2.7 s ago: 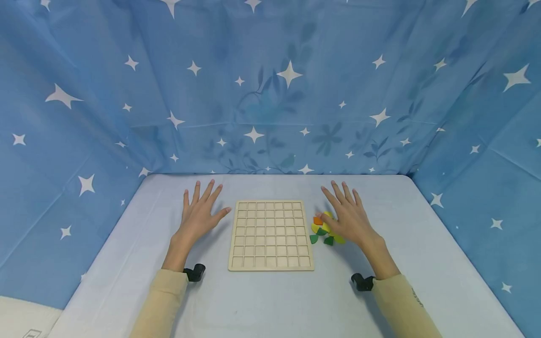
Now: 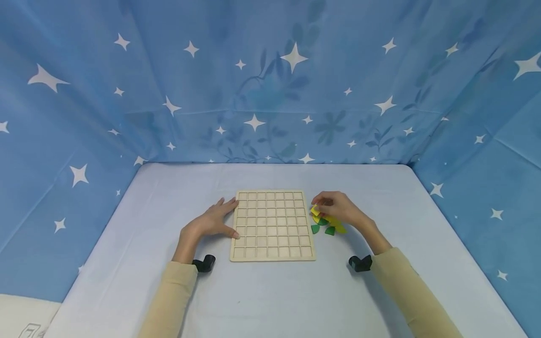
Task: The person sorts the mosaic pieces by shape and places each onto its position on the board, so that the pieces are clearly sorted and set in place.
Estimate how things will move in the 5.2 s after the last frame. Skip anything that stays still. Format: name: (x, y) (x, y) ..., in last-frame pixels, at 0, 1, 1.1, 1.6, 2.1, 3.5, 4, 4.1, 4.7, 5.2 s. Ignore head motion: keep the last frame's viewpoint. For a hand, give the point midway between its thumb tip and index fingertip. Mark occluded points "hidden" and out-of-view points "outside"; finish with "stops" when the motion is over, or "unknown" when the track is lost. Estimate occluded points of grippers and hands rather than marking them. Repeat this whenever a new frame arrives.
yellow square tile: (314, 210) (276, 205) (273, 204) (259, 204) (245, 208) stops
right hand: (319, 209) (282, 204) (279, 203) (263, 206) (250, 209) (274, 205) (298, 207) (303, 208) (327, 212) (333, 214)

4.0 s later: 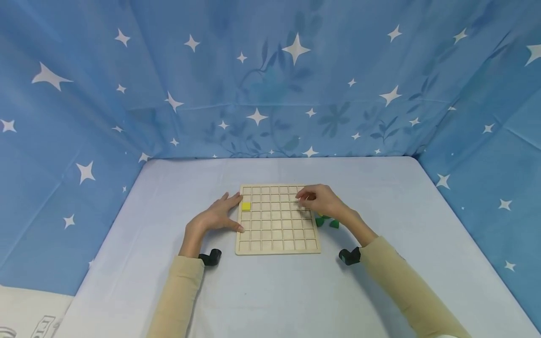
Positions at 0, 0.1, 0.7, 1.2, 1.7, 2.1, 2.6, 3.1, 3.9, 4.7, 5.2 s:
yellow square tile: hidden hidden hidden (335, 206) (334, 204) (332, 204) (320, 199) (305, 198) (277, 200) (256, 203) (255, 204)
right hand: (302, 202) (307, 202) (331, 206) (338, 208) (336, 207) (335, 203) (325, 198) (310, 198) (283, 199) (260, 204) (260, 206)

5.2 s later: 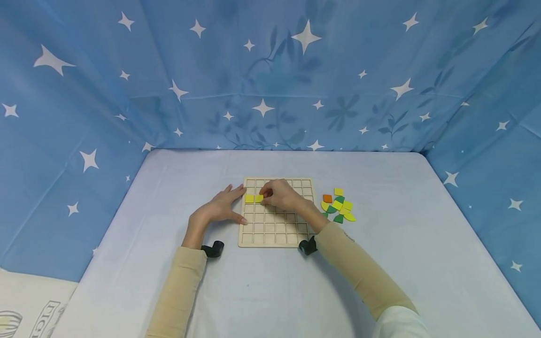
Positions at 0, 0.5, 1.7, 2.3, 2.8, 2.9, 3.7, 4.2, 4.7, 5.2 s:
yellow square tile: (339, 192) (339, 192) hidden (338, 191) (339, 188) (338, 188) (317, 190) (300, 192) (282, 195) (270, 197)
right hand: (264, 200) (268, 199) (330, 193) (341, 191) (341, 189) (341, 187) (322, 189) (306, 192) (288, 195) (274, 198)

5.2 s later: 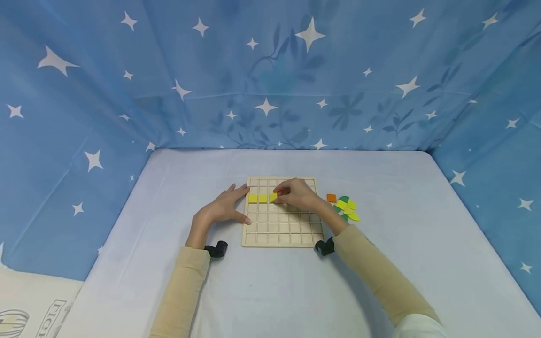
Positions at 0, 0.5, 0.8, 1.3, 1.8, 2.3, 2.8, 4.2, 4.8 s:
right hand: (278, 198) (277, 200) (280, 198) (306, 198) (326, 192) (344, 197) (345, 205) (341, 202) (342, 197)

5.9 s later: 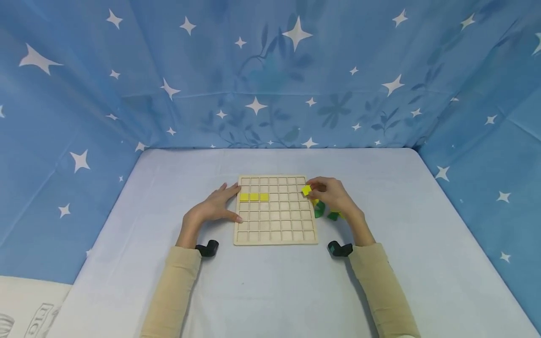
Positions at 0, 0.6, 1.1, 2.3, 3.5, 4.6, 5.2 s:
yellow square tile: (306, 190) (289, 192) (277, 194) stops
right hand: (312, 190) (295, 191) (282, 193) (280, 198) (330, 200) (347, 206) (348, 209)

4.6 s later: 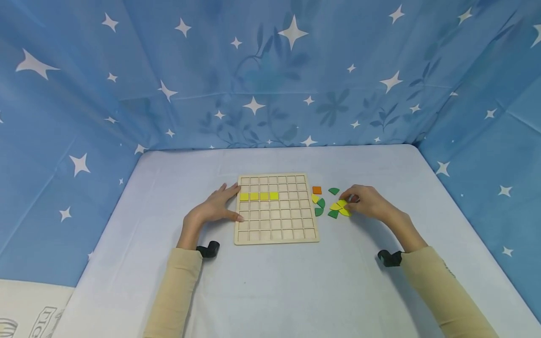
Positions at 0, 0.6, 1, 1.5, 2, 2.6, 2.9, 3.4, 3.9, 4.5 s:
yellow square tile: (341, 203) (343, 205) (342, 204) (331, 200) (312, 194) (295, 193) (287, 193) stops
right hand: (347, 204) (348, 207) (345, 206) (335, 200) (318, 195) (300, 192) (292, 194) (287, 195) (289, 194) (310, 189)

